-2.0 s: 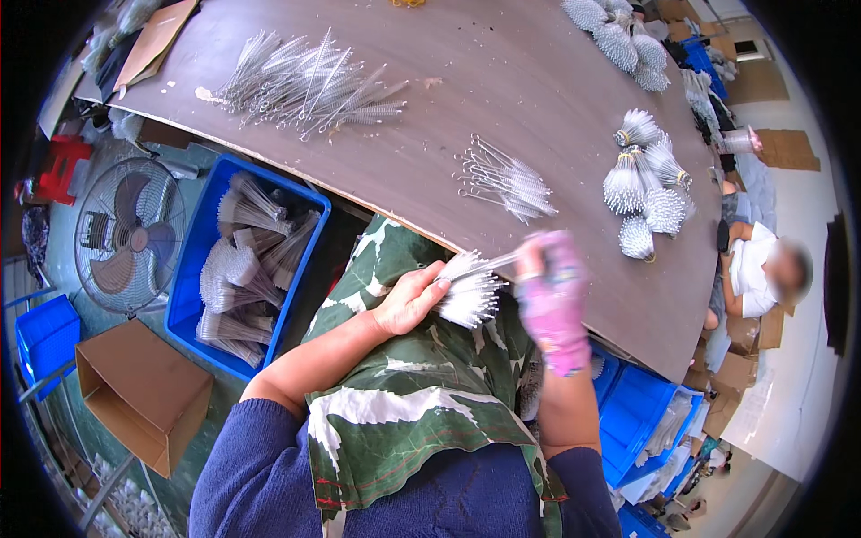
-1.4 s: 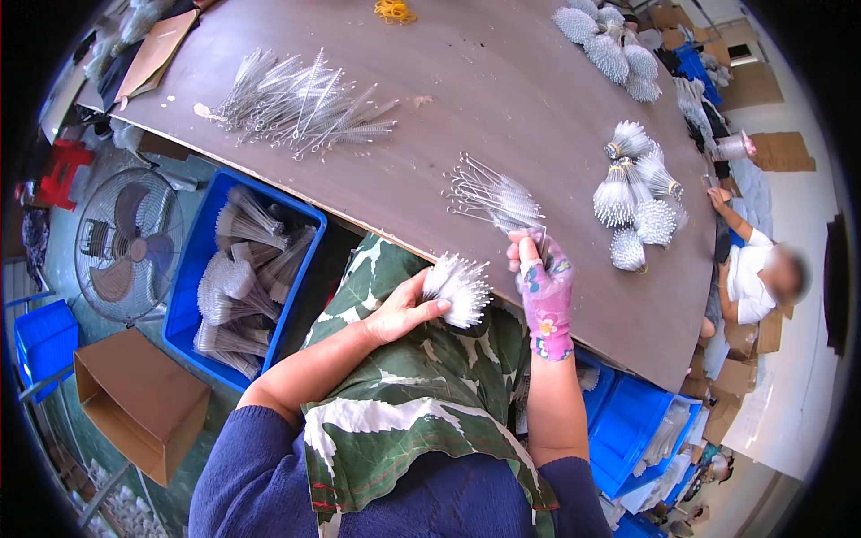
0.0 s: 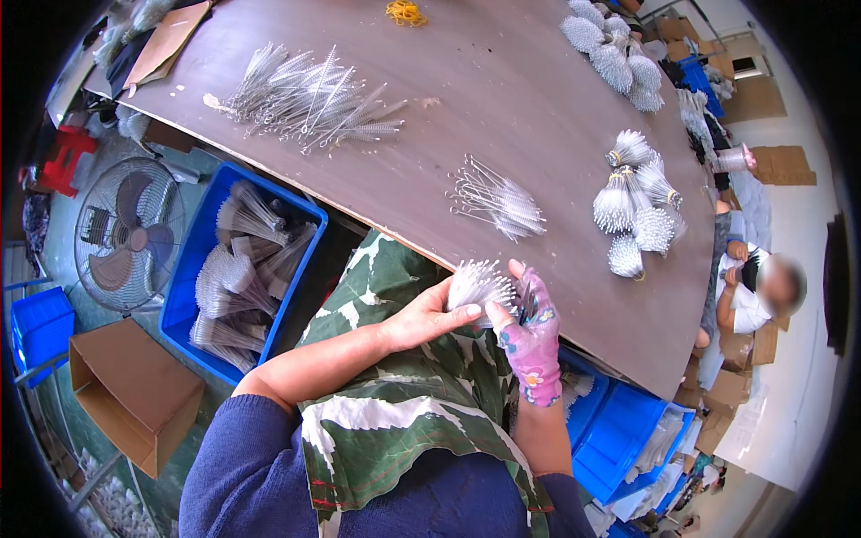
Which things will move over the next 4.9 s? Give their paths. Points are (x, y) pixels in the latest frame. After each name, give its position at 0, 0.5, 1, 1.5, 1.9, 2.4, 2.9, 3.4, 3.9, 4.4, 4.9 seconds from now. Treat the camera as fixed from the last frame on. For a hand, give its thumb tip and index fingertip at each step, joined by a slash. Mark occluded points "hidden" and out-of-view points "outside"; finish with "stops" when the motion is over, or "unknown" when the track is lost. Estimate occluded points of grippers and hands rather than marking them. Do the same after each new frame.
bundle of white wire brushes: (478, 292) (465, 292) (457, 283) (460, 288) (465, 306) (464, 313) (463, 301) (462, 289) (436, 267) (450, 277) (444, 272)
small blue-handled scissors: (522, 301) (513, 302) (520, 307) hidden hidden hidden hidden hidden hidden (536, 330) (537, 334)
left hand: (477, 308)/(483, 278) (468, 318)/(476, 280) (465, 306)/(471, 283) (462, 314)/(469, 305) (467, 329)/(475, 316) (465, 338)/(473, 325) (463, 326)/(460, 329) (469, 319)/(463, 327) (451, 296)/(452, 305) (473, 320)/(470, 309) (467, 313)/(464, 305)
right hand: (494, 305)/(519, 264) (491, 304)/(500, 264) (490, 312)/(513, 279) (513, 309)/(509, 287) (527, 323)/(526, 315) (512, 333)/(517, 334) (502, 325)/(505, 320) (505, 299)/(512, 291) (537, 273)/(541, 269) (531, 300)/(525, 290) (551, 291)/(532, 287)

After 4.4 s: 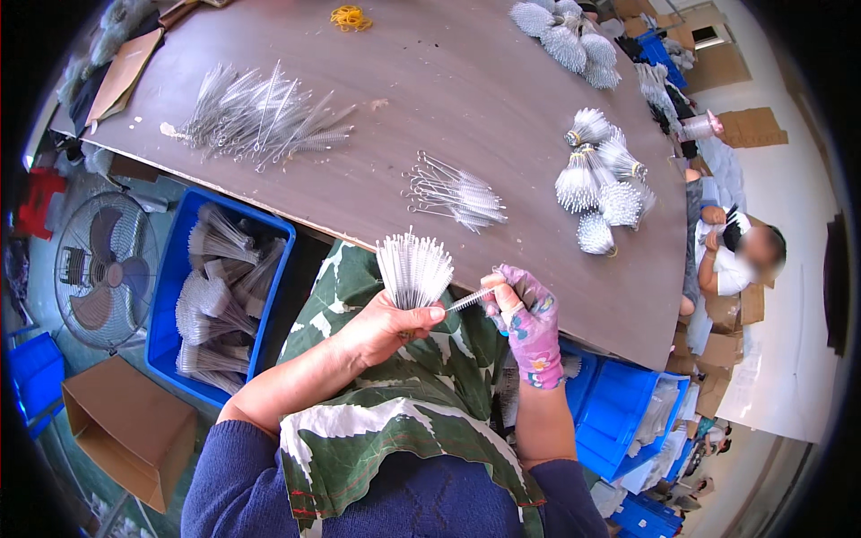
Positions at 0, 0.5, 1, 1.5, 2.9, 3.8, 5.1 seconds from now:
bundle of white wire brushes: (413, 274) (407, 271) (397, 270) (377, 257) (437, 286) (451, 291) (446, 294)
small blue-handled scissors: (506, 317) (508, 321) (497, 312) (484, 301) (499, 297) (527, 314) (516, 321)
left hand: (441, 314)/(438, 304) (434, 308)/(431, 301) (431, 312)/(423, 297) (415, 295)/(409, 284) (443, 314)/(450, 305) (455, 322)/(457, 317) (450, 324)/(461, 327)
right hand: (497, 287)/(490, 278) (517, 276)/(497, 275) (629, 507)/(607, 518) (464, 268)/(468, 261) (466, 307)/(476, 266) (501, 298)/(521, 281) (494, 307)/(502, 295)

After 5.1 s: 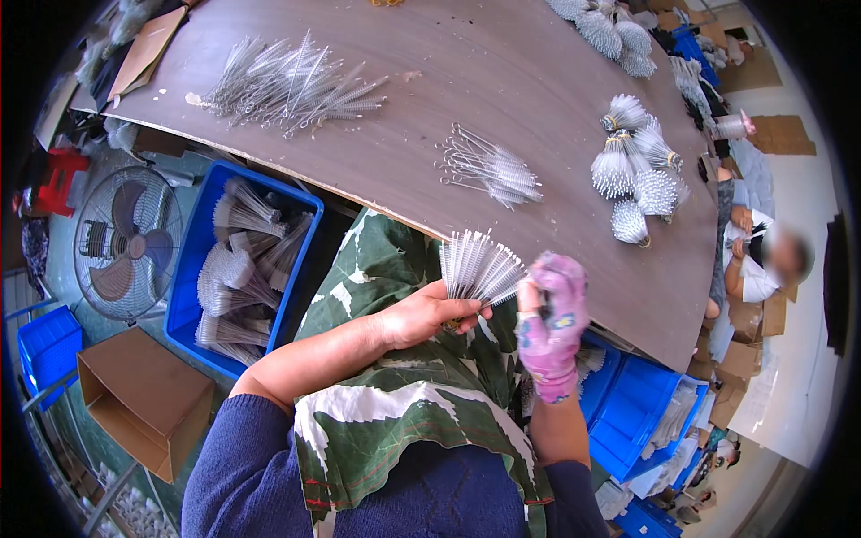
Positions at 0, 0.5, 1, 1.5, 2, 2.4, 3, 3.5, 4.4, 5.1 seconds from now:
bundle of white wire brushes: (476, 272) (476, 275) (470, 267) (460, 263) (450, 257) (452, 260) (455, 264) (457, 259) (476, 279) (468, 274)
small blue-handled scissors: (548, 304) (543, 302) (540, 301) (536, 299) (542, 323) (482, 336) (481, 333) (490, 337) (538, 281) (535, 289)
left hand: (479, 303)/(489, 308) (475, 304)/(481, 310) (473, 297)/(483, 296) (467, 296)/(474, 294) (468, 298)/(471, 280) (469, 302)/(473, 286) (474, 299)/(476, 291) (471, 295)/(475, 287) (477, 313)/(484, 294) (470, 297)/(473, 290)
right hand: (526, 288)/(535, 275) (546, 290)/(545, 266) (529, 322)/(521, 300) (515, 295)/(529, 274) (564, 299)/(520, 298) (499, 310)/(459, 331) (497, 308)/(462, 323) (507, 310)/(470, 328) (510, 283)/(518, 264) (509, 292)/(519, 275)

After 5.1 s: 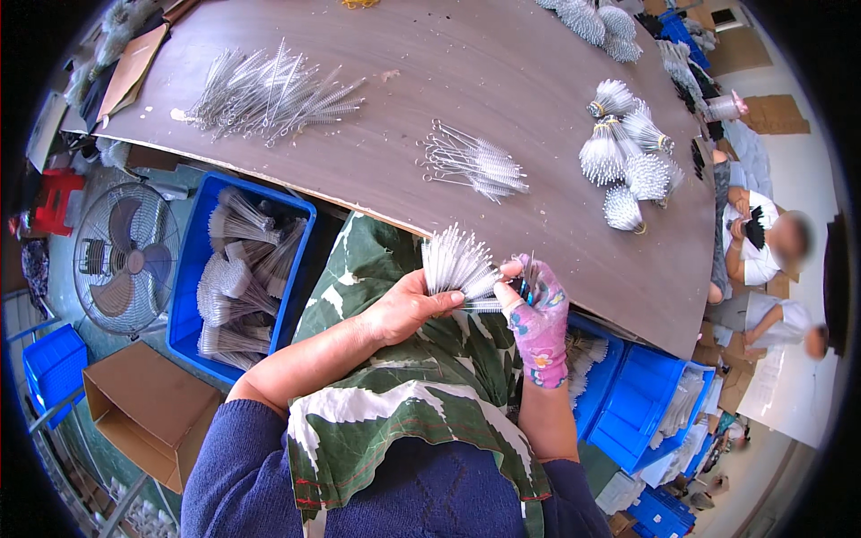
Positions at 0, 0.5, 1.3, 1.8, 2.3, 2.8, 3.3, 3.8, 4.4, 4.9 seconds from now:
bundle of white wire brushes: (459, 270) (451, 264) (457, 269) (460, 277) (464, 285) (465, 289) (469, 298) (468, 304) (471, 313) (464, 316)
small blue-handled scissors: (527, 282) (543, 278) (519, 282) (520, 271) (518, 286) (515, 297) (509, 285) (511, 287) hidden hidden
right hand: (500, 287)/(509, 269) (536, 264)/(525, 254) (494, 282)/(506, 267) (500, 270)/(504, 256) (494, 292)/(502, 271) (492, 301)/(503, 287) (488, 288)/(493, 277) (487, 299)/(495, 256) (498, 279)/(507, 267) (492, 289)/(494, 283)

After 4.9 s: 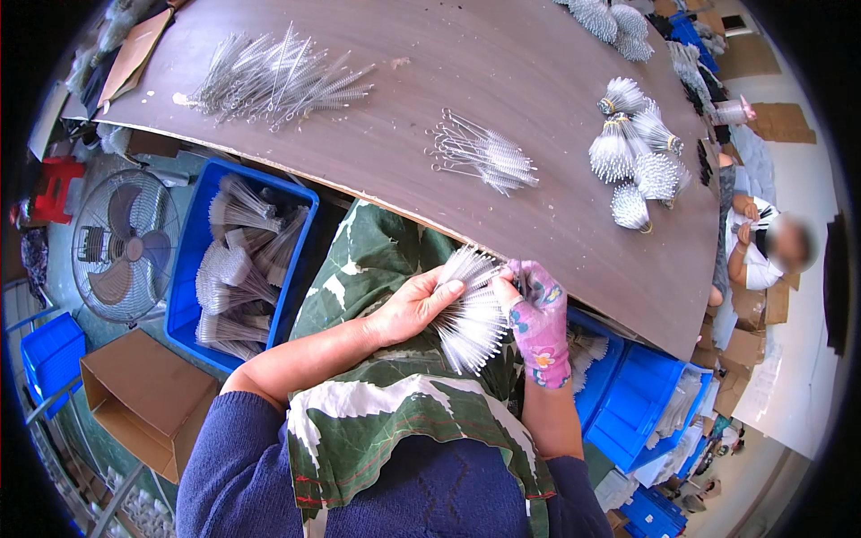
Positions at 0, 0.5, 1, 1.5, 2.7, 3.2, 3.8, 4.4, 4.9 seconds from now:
small blue-handled scissors: hidden hidden hidden hidden (519, 265) (521, 267) hidden hidden (544, 293)
left hand: (461, 287)/(477, 275) (460, 290)/(470, 285) (461, 294)/(470, 284) (457, 292)/(460, 291) (463, 289)/(475, 281) (458, 284)/(468, 291) (463, 299)/(471, 308) (471, 306)/(469, 318) (472, 293)/(470, 314)
right hand: (498, 284)/(501, 277) (537, 268)/(514, 280) (519, 284)/(517, 306) (514, 286)/(518, 310) (501, 278)/(496, 268) (524, 255)/(503, 262) (496, 276)/(491, 298) (479, 294)/(465, 286) (538, 273)/(536, 281)

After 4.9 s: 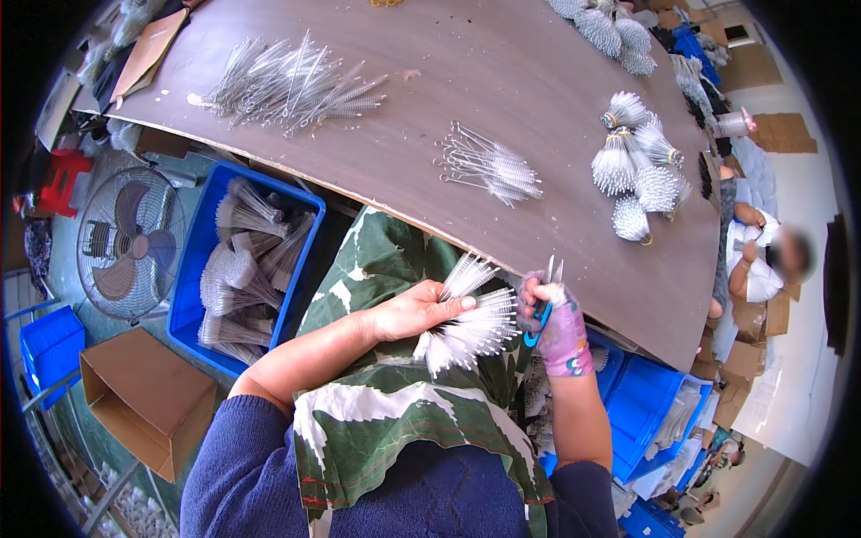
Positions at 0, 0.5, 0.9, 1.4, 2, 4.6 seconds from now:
bundle of white wire brushes: (471, 316) (495, 279) (546, 276) (542, 281) (542, 300) hidden
small blue-handled scissors: (545, 304) (551, 331) (544, 329) (536, 325) (526, 344) hidden
left hand: (475, 302)/(473, 324) (485, 276)/(493, 280) (520, 322)/(540, 259) (520, 320)/(520, 311) (514, 335)/(512, 305) (315, 251)/(331, 271)
right hand: (539, 285)/(538, 293) (576, 317)/(551, 274) (514, 273)/(564, 242) (562, 282)/(535, 258) (545, 304)/(542, 280) (617, 368)/(621, 361)

